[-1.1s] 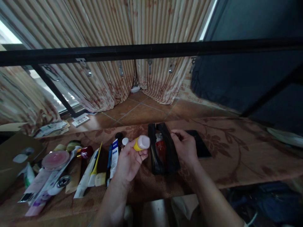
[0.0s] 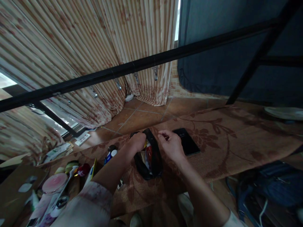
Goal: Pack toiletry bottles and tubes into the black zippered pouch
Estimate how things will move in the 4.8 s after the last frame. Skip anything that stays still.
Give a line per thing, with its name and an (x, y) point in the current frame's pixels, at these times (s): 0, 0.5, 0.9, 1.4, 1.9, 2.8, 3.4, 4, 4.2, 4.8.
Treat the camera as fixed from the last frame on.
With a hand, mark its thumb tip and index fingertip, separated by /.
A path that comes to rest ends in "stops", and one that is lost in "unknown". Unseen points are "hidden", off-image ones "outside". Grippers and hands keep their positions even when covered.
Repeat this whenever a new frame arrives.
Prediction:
blue and black toothbrush: (107, 160) (107, 160) (107, 160) (107, 160) (107, 160) (107, 160) (107, 160) (105, 172) (103, 173) (91, 176)
left hand: (142, 144)/(145, 141) (150, 143)/(149, 141) unknown
right hand: (160, 135)/(157, 135) (152, 142)/(152, 139) (153, 143)/(153, 140) (153, 141)/(154, 137) (156, 142)/(156, 138) (154, 142)/(155, 141) (152, 142)/(156, 140) (155, 137)/(157, 137) stops

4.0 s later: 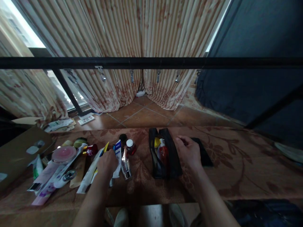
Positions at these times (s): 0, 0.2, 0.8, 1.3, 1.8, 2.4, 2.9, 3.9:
blue and black toothbrush: (113, 158) (110, 157) (102, 157) (109, 154) (113, 156) (119, 157) (127, 157) (132, 140)
left hand: (112, 158)/(114, 156) (112, 158)/(112, 156) (106, 147)/(107, 150) (113, 138)/(118, 140) (118, 140)/(126, 141) (126, 144)/(126, 146) (131, 144)/(129, 147) (135, 141)/(133, 135)
right hand: (177, 137)/(176, 138) (178, 138)/(177, 138) (177, 139)/(175, 139) (174, 139)/(174, 139) (173, 140)/(173, 139) (173, 140)/(174, 139) (173, 139)/(173, 139) (198, 149)/(208, 149)

